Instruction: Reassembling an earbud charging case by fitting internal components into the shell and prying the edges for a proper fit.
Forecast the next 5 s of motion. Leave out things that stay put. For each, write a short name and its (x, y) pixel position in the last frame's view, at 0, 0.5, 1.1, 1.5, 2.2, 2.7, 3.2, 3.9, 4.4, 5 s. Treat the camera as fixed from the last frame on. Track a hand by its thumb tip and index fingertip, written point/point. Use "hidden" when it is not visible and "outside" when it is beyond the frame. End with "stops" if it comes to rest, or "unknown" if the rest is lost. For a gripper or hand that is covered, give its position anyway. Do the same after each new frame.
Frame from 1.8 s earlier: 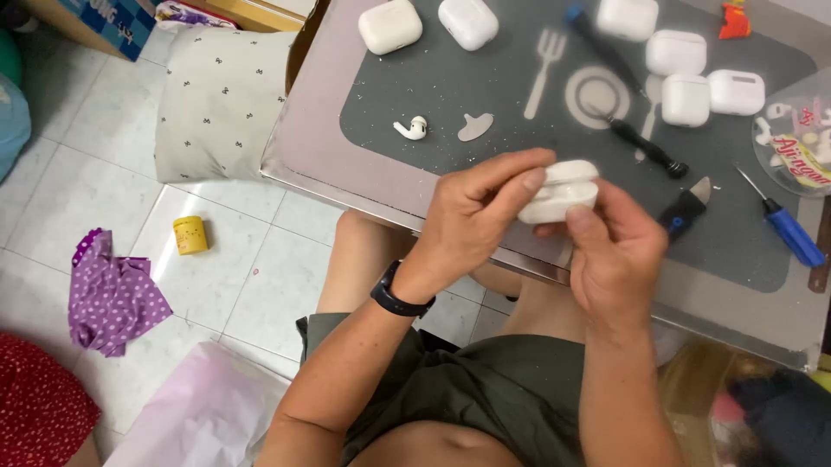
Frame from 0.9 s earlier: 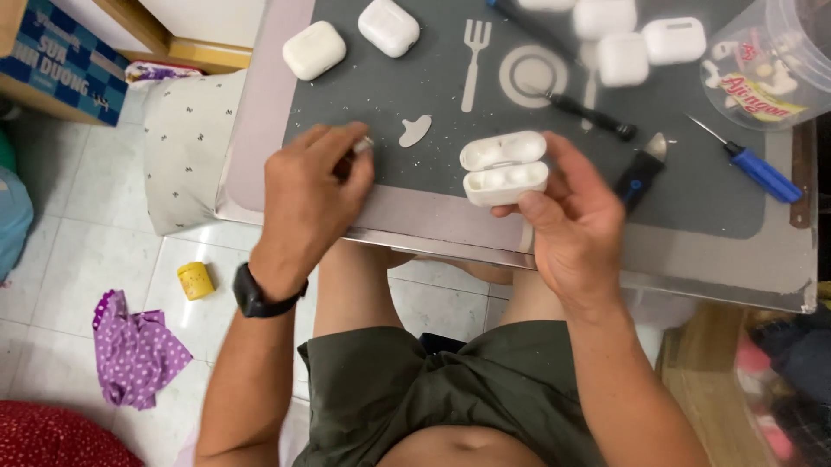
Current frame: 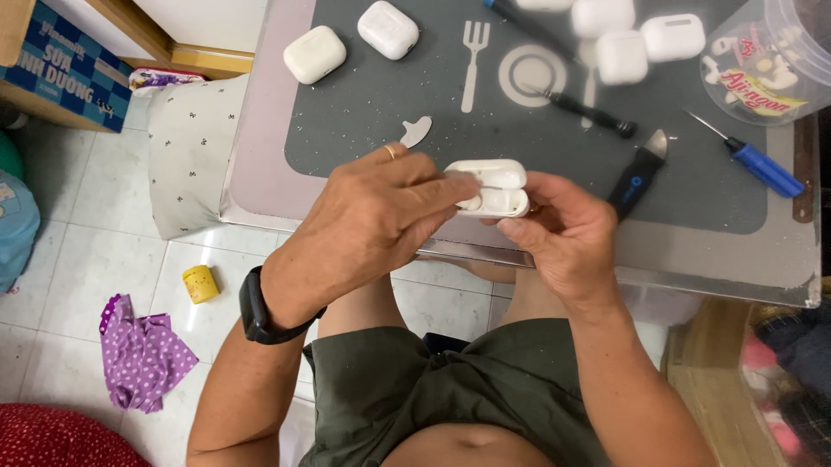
white earbud charging case: (491, 189) (491, 188) (500, 173) (489, 168) (509, 181) (497, 186) (494, 199) (486, 216) (493, 213) (494, 203)
white earbud: (469, 200) (465, 202) (501, 182) (518, 180) (527, 187) (512, 186) (510, 195) (515, 184) (503, 178) (507, 169)
left hand: (456, 202)/(475, 179) (454, 210)/(467, 181) (509, 191)/(507, 185) (546, 186)/(479, 238) (514, 202)/(525, 174) (520, 164)/(528, 151) (486, 190)/(525, 179) (498, 178)/(512, 159) (488, 185)/(518, 163) (496, 172)/(523, 154)
right hand: (500, 226)/(507, 178) (502, 220)/(505, 177) (499, 217)/(510, 177) (502, 208)/(513, 174) (511, 206)/(504, 171) (512, 206)/(506, 169) (508, 217)/(505, 171) (518, 208)/(499, 174) (523, 195)/(513, 158) (526, 193)/(519, 151)

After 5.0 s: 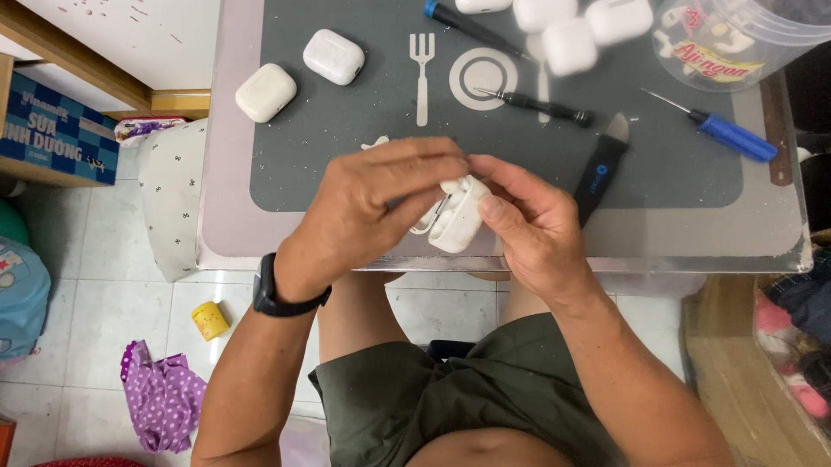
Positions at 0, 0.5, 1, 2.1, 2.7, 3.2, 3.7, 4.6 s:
white earbud charging case: (453, 217) (453, 201) (448, 207) outside (307, 0) (307, 0) hidden hidden
white charging case with dark-trimmed earbud: (334, 57) (334, 57) (334, 57) (334, 57) (348, 47) (293, 197) (319, 172) (371, 198)
left hand: (446, 188)/(467, 167) (449, 209)/(463, 180) (450, 240)/(458, 188) (295, 31)/(266, 15) (370, 65)/(336, 31) (257, 158)/(333, 134) (274, 153)/(325, 114) (375, 174)/(383, 153)
right hand: (485, 201)/(474, 159) (477, 218)/(478, 162) (480, 217)/(485, 157) (466, 232)/(441, 225) (328, 354)/(326, 346) (585, 347)/(595, 348) (536, 455)/outside (408, 198)/(407, 182)

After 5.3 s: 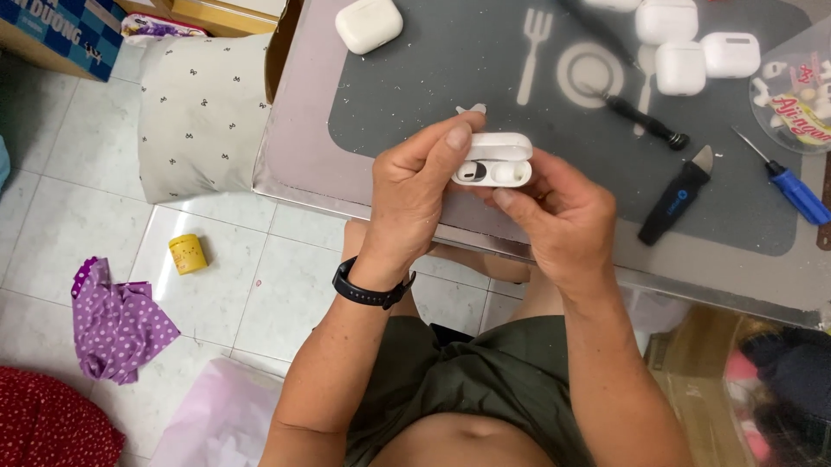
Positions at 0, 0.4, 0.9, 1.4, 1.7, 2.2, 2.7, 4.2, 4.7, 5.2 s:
white charging case with dark-trimmed earbud: (492, 160) (499, 168) (496, 155) (494, 140) (498, 152) (506, 161) (508, 167) (513, 167) stops
left hand: (459, 129)/(472, 112) (473, 149)/(481, 124) (463, 137)/(469, 111) (463, 126)/(465, 105) (469, 132)/(469, 111) (480, 144)/(487, 128) (486, 152)/(492, 135) (479, 144)/(494, 132) (488, 162)/(493, 128) (490, 161)/(496, 126)
right hand: (496, 191)/(508, 146) (501, 191)/(516, 146) (532, 181)/(548, 147) outside (520, 182)/(558, 123) (515, 188)/(523, 149) (509, 196)/(528, 149) (516, 198)/(529, 156) stops

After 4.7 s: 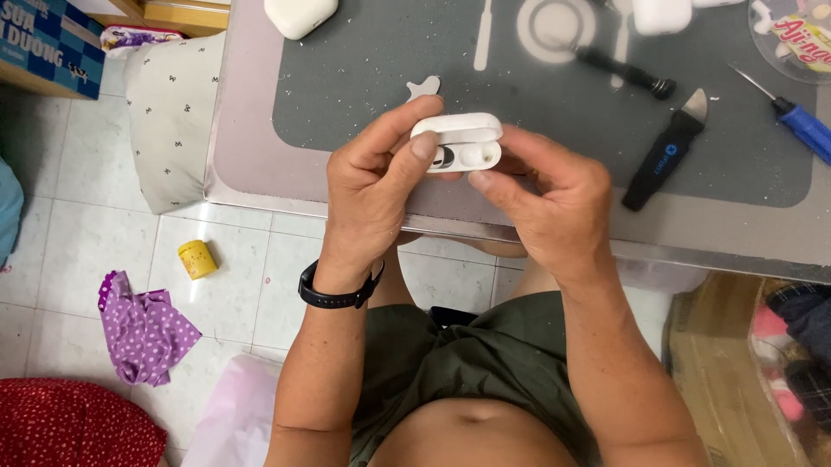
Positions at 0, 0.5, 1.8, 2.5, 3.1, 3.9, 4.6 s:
white charging case with dark-trimmed earbud: (458, 143) (463, 144) (458, 146) (453, 147) (450, 151) (462, 156) (467, 166)
left hand: (430, 142)/(435, 103) (432, 141)/(436, 101) (414, 140)/(434, 105) (411, 139)/(431, 105) (405, 136)/(432, 104) (416, 143)/(440, 121) (453, 166)/(453, 132)
right hand: (472, 178)/(488, 125) (476, 175)/(487, 128) (477, 176)/(492, 125) (477, 174)/(490, 125) (478, 175)/(489, 130) (478, 177)/(489, 141) (464, 191)/(478, 161)

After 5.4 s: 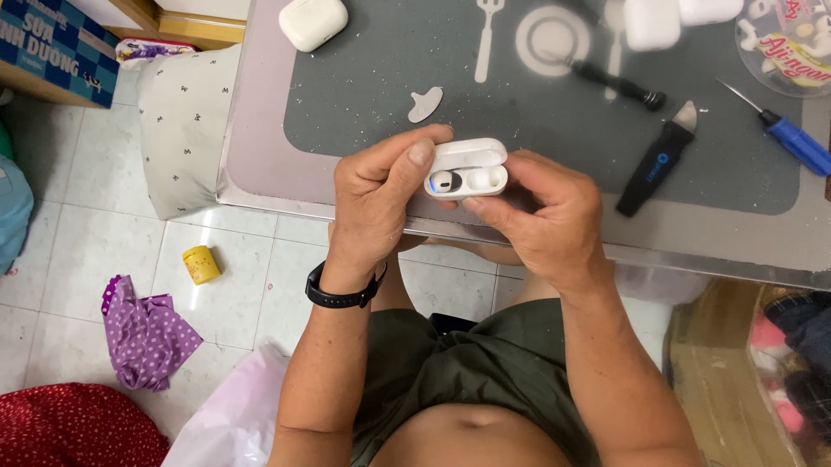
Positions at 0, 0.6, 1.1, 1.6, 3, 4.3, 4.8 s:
white charging case with dark-trimmed earbud: (466, 169) (474, 171) (308, 96) (302, 92) (302, 92) (323, 73) (340, 26)
cream empty charging case: (313, 22) (313, 22) (313, 22) (405, 51) (485, 170) (486, 166) (488, 154)
left hand: (426, 147)/(451, 135) (475, 190)/(466, 140) (290, 75)/(271, 48) (400, 88)/(411, 11) (461, 161)/(469, 145) (336, 102)/(320, 57) (469, 151)/(477, 114)
right hand: (471, 197)/(482, 187) (480, 193)/(490, 172) (497, 169)/(487, 166) outside (487, 189)/(504, 133) (502, 175)/(512, 147) (502, 182)/(520, 131)

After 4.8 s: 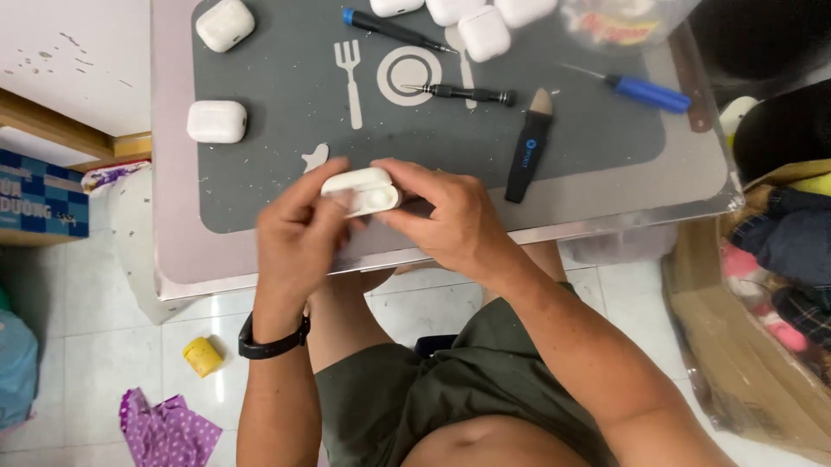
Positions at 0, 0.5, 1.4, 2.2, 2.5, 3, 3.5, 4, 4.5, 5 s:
cream empty charging case: (361, 192) (361, 188) (359, 180) (355, 179) (376, 195) (393, 197) (395, 196) (396, 193) stops
black pry knife: (528, 147) (528, 147) (528, 147) (563, 152) (464, 201) (484, 210) (481, 216) (478, 206) (481, 220) (486, 199)
left hand: (345, 194)/(343, 162) (334, 190)/(340, 165) (352, 196)/(318, 130) (356, 213)/(327, 159) (366, 215)/(374, 188) (384, 215)/(391, 189) (374, 214)/(394, 189) (379, 219)/(391, 186) (385, 217)/(394, 182) (384, 207)/(392, 177)
right hand: (381, 212)/(372, 167) (643, 126)/(668, 91) (585, 142)/(517, 138) (537, 155)/(553, 136) (432, 205)/(432, 188) (451, 204)/(447, 202) (445, 207)/(439, 200) (443, 198)/(438, 196) (444, 210)/(442, 203) (450, 198)/(447, 176)

